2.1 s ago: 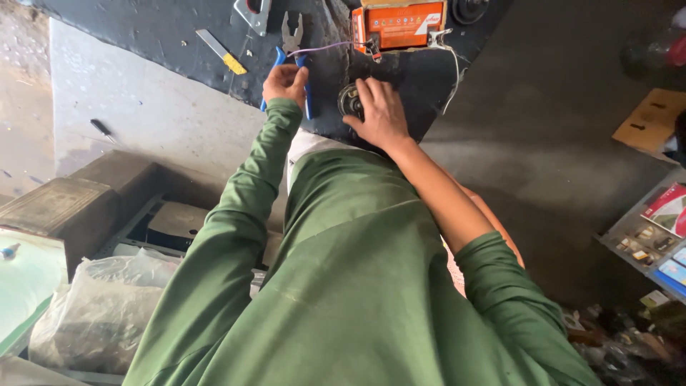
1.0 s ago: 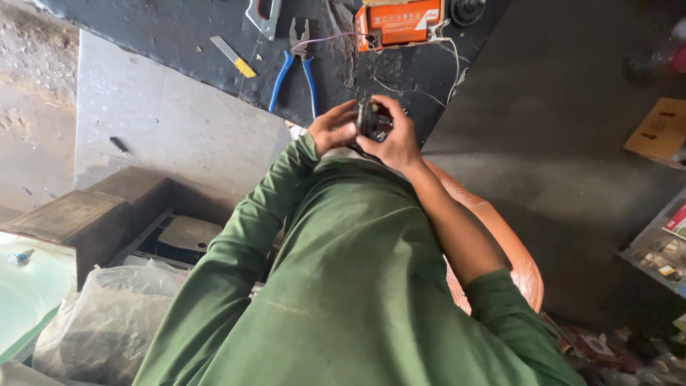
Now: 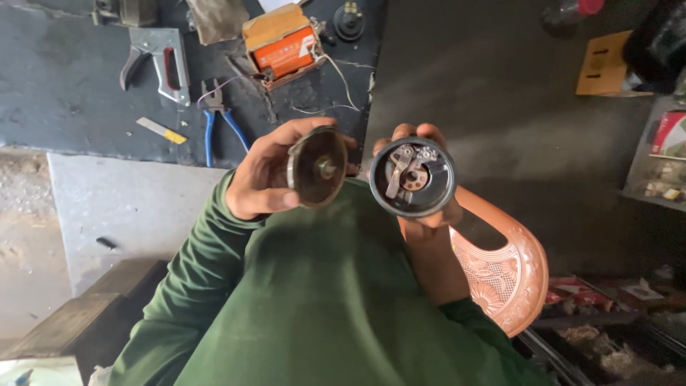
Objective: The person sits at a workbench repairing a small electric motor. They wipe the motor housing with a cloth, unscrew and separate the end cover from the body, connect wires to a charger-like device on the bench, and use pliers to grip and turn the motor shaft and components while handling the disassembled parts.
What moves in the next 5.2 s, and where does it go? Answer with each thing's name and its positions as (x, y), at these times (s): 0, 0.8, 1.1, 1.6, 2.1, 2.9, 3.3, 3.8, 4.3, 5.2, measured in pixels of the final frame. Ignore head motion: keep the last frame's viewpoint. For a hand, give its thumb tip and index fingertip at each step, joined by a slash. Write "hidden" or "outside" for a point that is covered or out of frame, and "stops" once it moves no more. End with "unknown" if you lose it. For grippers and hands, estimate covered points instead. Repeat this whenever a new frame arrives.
black round motor housing: (413, 178) (411, 204) (311, 201) (238, 204) (214, 222) (172, 203) (189, 198) (177, 200) (186, 189) (176, 191)
round metal end cover with shaft: (318, 167) (230, 198) (138, 209) outside (24, 211) (64, 188) (94, 182) (102, 190) (109, 184) (87, 179)
left hand: (297, 199)/(333, 122) (153, 215)/(280, 168) (41, 209)/(187, 162) outside/(58, 178) outside/(95, 162) (46, 257)/(65, 125) (79, 250)/(98, 124) (94, 251)/(91, 138) (87, 250)/(116, 132) (71, 240)/(91, 123)
right hand: (431, 222)/(421, 128) (426, 252)/(430, 141) (335, 270)/(320, 133) (259, 278)/(254, 144) (236, 303)/(226, 149) (190, 291)/(175, 135) (200, 282)/(200, 144) (187, 277)/(189, 131) (196, 271)/(197, 127) (176, 259)/(199, 124)

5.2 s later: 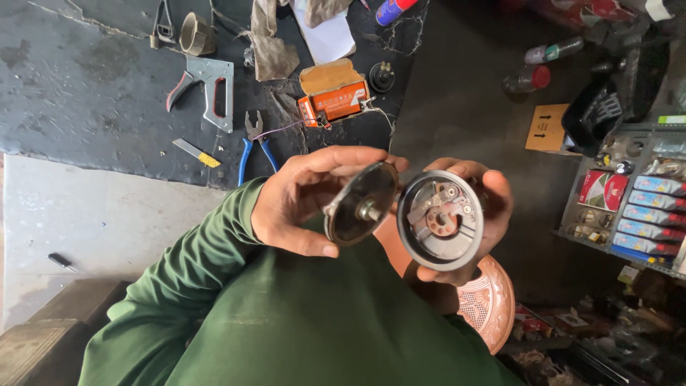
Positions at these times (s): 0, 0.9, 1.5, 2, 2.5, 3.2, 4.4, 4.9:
black round motor housing: (441, 220) (454, 221) (448, 220) (461, 222) (457, 224) (438, 216) (403, 212) (399, 210)
round metal end cover with shaft: (362, 204) (358, 195) (357, 202) (341, 187) (339, 187) (361, 204) (383, 216) (380, 211)
left hand: (333, 253)/(377, 159) (312, 220)/(383, 142) (314, 224)/(384, 153) (286, 175)/(392, 156) (281, 169)/(392, 162) (334, 262)/(365, 154) (369, 259)/(398, 177) (366, 256)/(389, 178)
right hand: (420, 274)/(497, 176) (459, 288)/(494, 179) (452, 283)/(486, 176) (457, 286)/(511, 187) (453, 283)/(498, 180) (436, 279)/(472, 173) (378, 255)/(420, 174) (378, 254)/(412, 172)

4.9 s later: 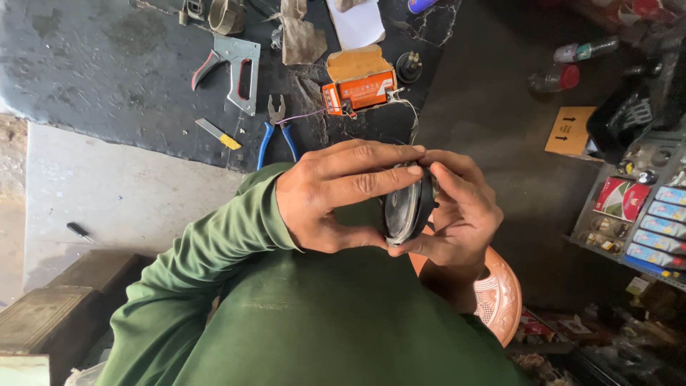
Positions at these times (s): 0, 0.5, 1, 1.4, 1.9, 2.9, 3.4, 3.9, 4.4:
black round motor housing: (422, 206) (427, 207) (420, 214) (417, 213) (418, 201) (391, 131) (403, 151) (416, 161) (362, 156)
round metal end cover with shaft: (402, 206) (404, 208) (401, 213) (397, 210) (401, 201) (403, 127) (401, 142) (414, 152) (362, 149)
left hand: (383, 251)/(416, 172) (385, 253)/(415, 169) (379, 253)/(418, 172) (377, 252)/(417, 169) (384, 254)/(411, 151) (396, 166)/(393, 110) (392, 176)/(400, 139) (401, 180)/(412, 145) (361, 164)/(364, 144)
right hand: (396, 250)/(438, 167) (395, 254)/(446, 171) (389, 257)/(435, 177) (390, 258)/(432, 175) (395, 249)/(426, 158) (413, 148)/(400, 106) (407, 160)/(406, 133) (424, 165)/(427, 142) (369, 162)/(370, 139)

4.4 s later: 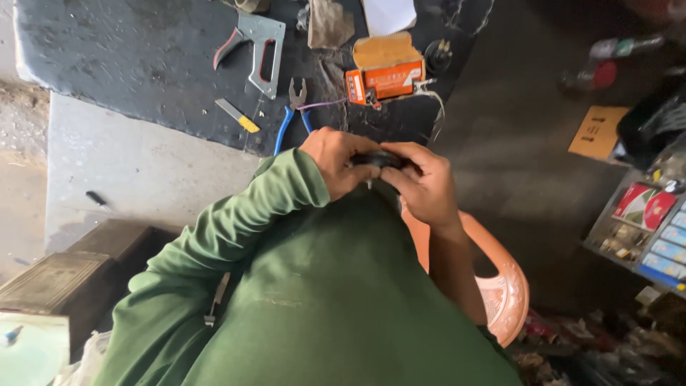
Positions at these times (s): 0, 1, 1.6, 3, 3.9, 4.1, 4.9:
black round motor housing: (377, 163) (357, 138) (285, 200) (327, 229) (341, 238) (346, 233) (316, 185)
round metal end cover with shaft: (378, 155) (366, 128) (290, 200) (335, 228) (353, 238) (356, 231) (332, 183)
blue-handled pliers: (296, 110) (296, 110) (299, 98) (395, 245) (401, 249) (400, 244) (398, 232)
left hand: (376, 172)/(381, 151) (376, 147)/(363, 116) (282, 213)/(280, 186) (333, 248)/(335, 223) (351, 251)/(354, 232) (355, 244)/(356, 227) (334, 206)/(329, 171)
right hand: (385, 170)/(387, 145) (375, 152)/(379, 134) (270, 130)/(298, 111) (421, 249)/(413, 235) (425, 249)/(428, 237) (422, 247)/(426, 236) (405, 279)/(384, 244)

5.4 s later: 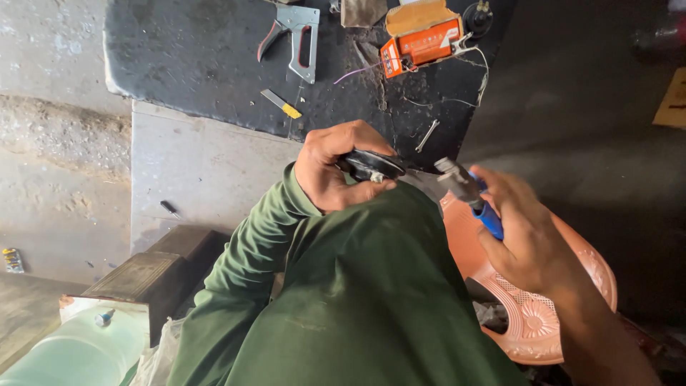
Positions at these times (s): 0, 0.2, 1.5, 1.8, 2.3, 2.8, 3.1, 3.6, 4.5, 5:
black round motor housing: (372, 169) (372, 177) (439, 190) (492, 174) (444, 108) (401, 103) stops
round metal end cover with shaft: (376, 160) (378, 168) (442, 185) (498, 167) hidden hidden hidden hidden hidden hidden
blue-handled pliers: (472, 193) (454, 189) (493, 200) (525, 190) (473, 144) (431, 151) (430, 144) (428, 140) (439, 111) (439, 111)
purple wire: (355, 72) (355, 72) (355, 72) (355, 72) (355, 72) (355, 72) (355, 72) (355, 72) (355, 72) (397, 62)
white wire: (481, 92) (481, 92) (481, 92) (481, 92) (481, 92) (481, 92) (481, 92) (481, 92) (525, 73) (520, 79)
left hand: (385, 183)/(387, 155) (386, 191)/(390, 159) (437, 203)/(445, 180) (491, 187)/(515, 138) (459, 87)/(433, 93) (429, 138)/(425, 160) (429, 134)/(415, 155) (426, 128)/(407, 142) (404, 99)/(370, 80) (390, 69)/(384, 69)
right hand: (483, 224)/(481, 169) (481, 216)/(487, 158) (517, 211)/(521, 197) (538, 197)/(547, 186) (489, 168)/(484, 156) (437, 164)/(431, 171) (437, 167)/(431, 168) (441, 173)/(437, 172) (450, 111)/(452, 104) (448, 89)/(447, 86)

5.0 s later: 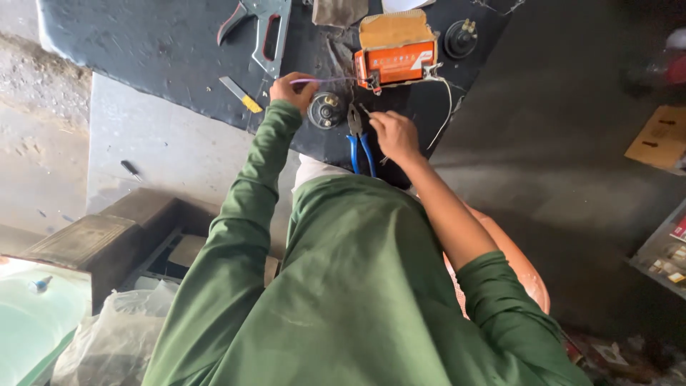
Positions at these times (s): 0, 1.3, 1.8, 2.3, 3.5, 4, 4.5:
purple wire: (322, 79) (326, 118) stops
left hand: (315, 84)/(311, 81) (326, 98)/(324, 95) stops
right hand: (372, 119)/(373, 115) (356, 108)/(356, 113) stops

